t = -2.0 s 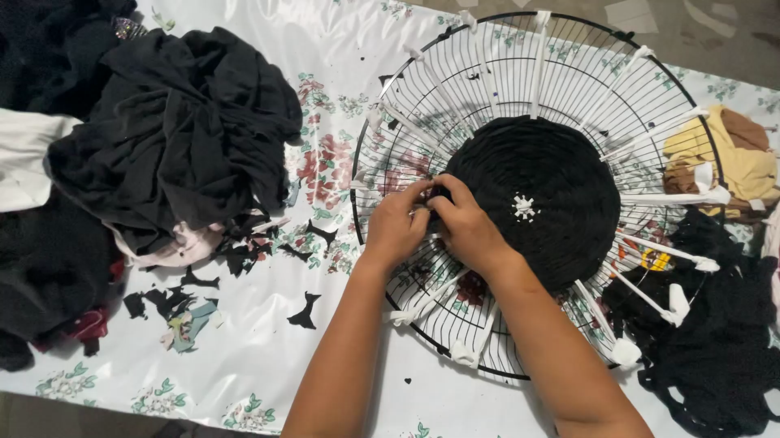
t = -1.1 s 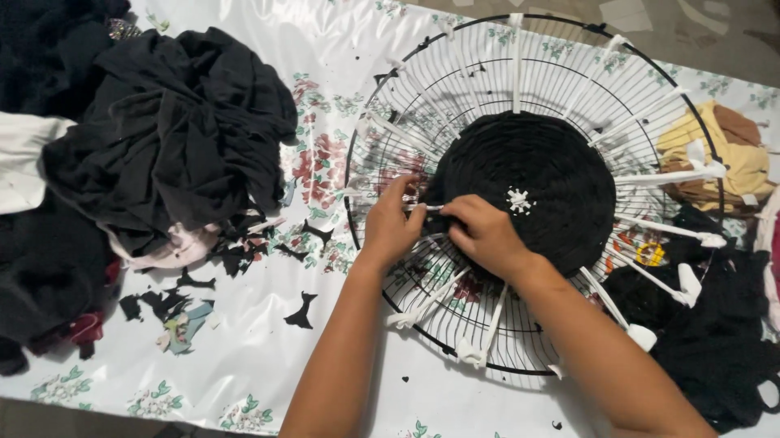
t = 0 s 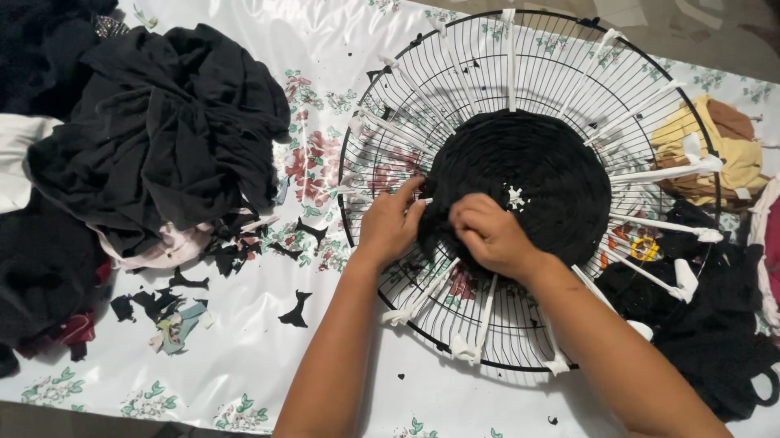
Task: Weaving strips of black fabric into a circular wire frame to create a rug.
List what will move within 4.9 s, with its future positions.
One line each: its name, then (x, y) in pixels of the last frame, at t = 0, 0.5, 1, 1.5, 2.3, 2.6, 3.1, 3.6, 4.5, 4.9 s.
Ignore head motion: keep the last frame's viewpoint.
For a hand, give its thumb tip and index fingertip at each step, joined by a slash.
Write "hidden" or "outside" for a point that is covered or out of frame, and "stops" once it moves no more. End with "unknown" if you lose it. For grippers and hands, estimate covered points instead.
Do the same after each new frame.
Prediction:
black fabric strip: (436, 219) (425, 217) (497, 222) (436, 212) (467, 241) (468, 261) (478, 266) (487, 211) (441, 254) (445, 278)
left hand: (422, 204)/(421, 181) (419, 210)/(419, 203) (415, 217)/(434, 195) (420, 209)/(423, 178) (432, 215)/(441, 189) (436, 225)/(443, 214) (440, 245)/(443, 234) (433, 241)/(437, 230) stops
right hand: (466, 232)/(463, 229) (431, 232)/(430, 205) (548, 232)/(548, 222) (436, 219)/(446, 199) (492, 262)/(470, 215) (485, 289)/(470, 253) (506, 277)/(489, 260) (519, 213)/(524, 178) (457, 241)/(443, 229) (447, 310)/(441, 285)

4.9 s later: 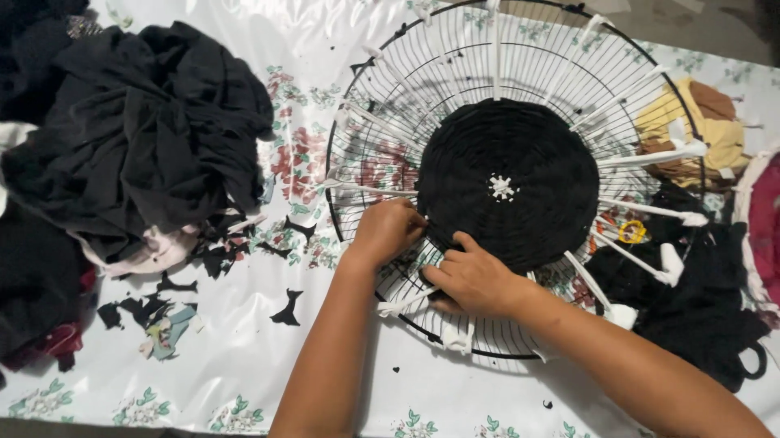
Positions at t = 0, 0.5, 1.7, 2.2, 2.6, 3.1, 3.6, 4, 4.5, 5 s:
black fabric strip: (434, 270) (493, 248) (495, 220) (493, 267) (508, 278) (589, 240) (590, 231) (596, 234) (551, 281) (551, 296)
left hand: (420, 231)/(422, 225) (429, 230)/(434, 221) (430, 251)/(451, 241) (421, 250)/(447, 239) (423, 249)/(448, 236) (419, 253)/(447, 239) (411, 246)/(437, 237) (391, 222)/(418, 220) (395, 223)/(416, 220) (414, 238)/(436, 215)
right hand: (437, 301)/(430, 276) (530, 250)/(509, 241) (514, 218)/(526, 197) (520, 303)/(496, 281) (536, 304)/(520, 283) (612, 245)/(585, 232) (603, 243)/(581, 224) (617, 244)/(581, 219) (553, 295)/(547, 285) (564, 289)/(560, 280)

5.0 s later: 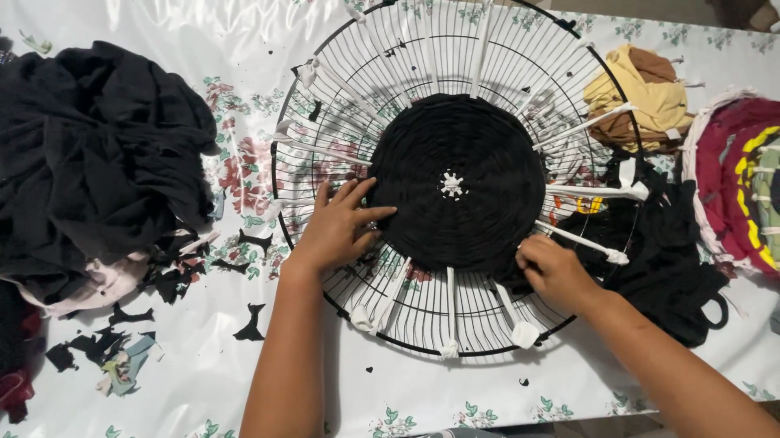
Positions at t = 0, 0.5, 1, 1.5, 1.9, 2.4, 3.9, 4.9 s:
black fabric strip: (518, 277) (554, 234) (558, 201) (598, 169) (585, 165) (559, 193) (539, 70) (528, 107)
right hand: (530, 269)/(524, 261) (559, 242)/(539, 215) (573, 197)/(561, 178) (643, 151)/(625, 137) (636, 162)/(598, 147) (566, 199)/(560, 182) (561, 1)/(564, 12) (558, 85)/(558, 86)

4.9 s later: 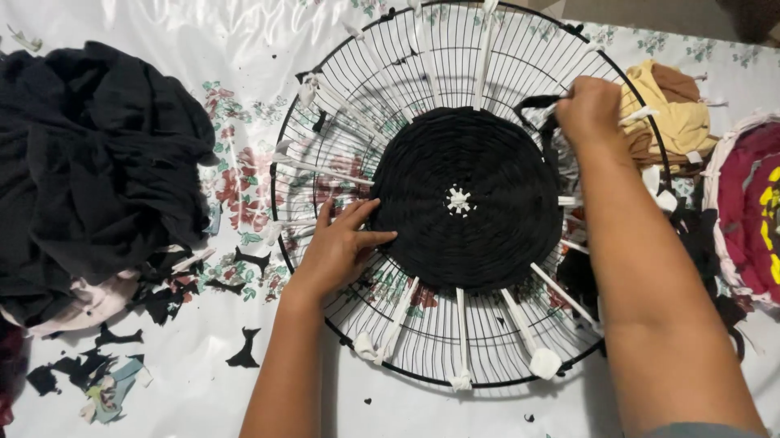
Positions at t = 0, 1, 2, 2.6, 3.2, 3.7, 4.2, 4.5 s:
black fabric strip: (542, 119) (531, 105) (422, 81) (418, 87) (382, 89) (409, 111) (387, 57) (427, 99)
right hand: (574, 98)/(575, 99) (549, 90)/(548, 84) (417, 87)/(441, 24) (432, 80)/(433, 76) (400, 87)/(409, 82) (409, 74)/(411, 68) (389, 58)/(387, 58) (390, 130)/(389, 132)

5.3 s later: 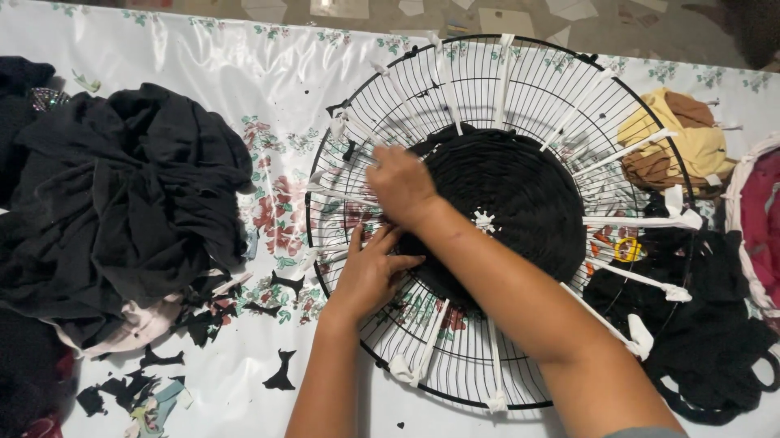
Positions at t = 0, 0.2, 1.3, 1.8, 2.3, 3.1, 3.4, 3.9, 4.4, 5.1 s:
black fabric strip: (424, 145) (389, 167) (401, 158) (391, 178) (360, 210) (384, 225) (382, 227) (383, 233) (400, 257) (426, 259)
left hand: (400, 276)/(421, 260) (394, 272)/(401, 255) (394, 284)/(411, 264) (395, 278)/(415, 264) (400, 278)/(419, 260) (369, 248)/(378, 205) (369, 237)/(369, 194) (362, 243)/(364, 190) (406, 252)/(412, 218) (404, 263)/(406, 253)
right hand: (378, 177)/(379, 177) (329, 210)/(328, 207) (353, 208)/(346, 173) (365, 210)/(348, 185) (373, 187)/(373, 178) (387, 259)/(383, 246) (386, 248)/(382, 242) (404, 259)/(403, 251) (407, 282)/(397, 271) (505, 141)/(510, 125)

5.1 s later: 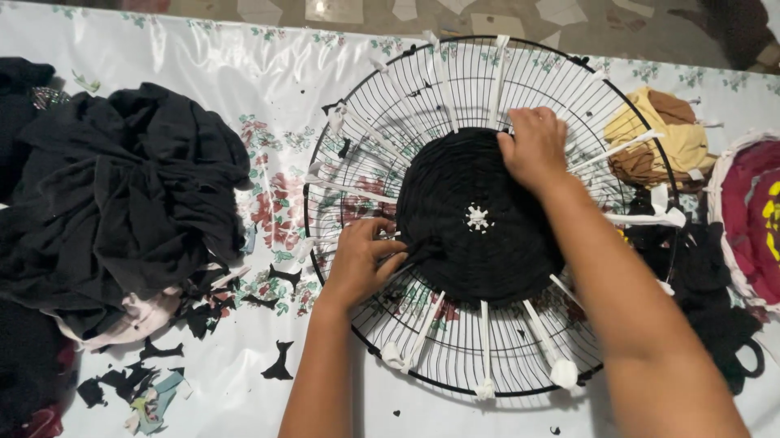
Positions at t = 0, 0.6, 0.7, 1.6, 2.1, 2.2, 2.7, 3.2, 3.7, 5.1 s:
black fabric strip: (420, 253) (423, 263) (423, 263) (424, 260) (453, 238) (439, 257) (415, 287) (487, 281) (523, 280) (509, 290)
left hand: (399, 257)/(400, 248) (408, 275)/(408, 264) (408, 279)/(408, 266) (409, 280)/(413, 257) (404, 273)/(409, 265) (400, 271)/(407, 264) (399, 271)/(409, 263) (400, 270)/(417, 257) (398, 267)/(414, 258) (399, 266)/(420, 254)
right hand: (496, 139)/(500, 123) (478, 126)/(481, 128) (468, 129)/(469, 127) (446, 259)/(432, 244) (496, 218)/(494, 211) (466, 239)/(466, 232) (441, 309)/(443, 303) (497, 293)/(499, 284) (542, 283)/(530, 270) (518, 295)/(511, 293)

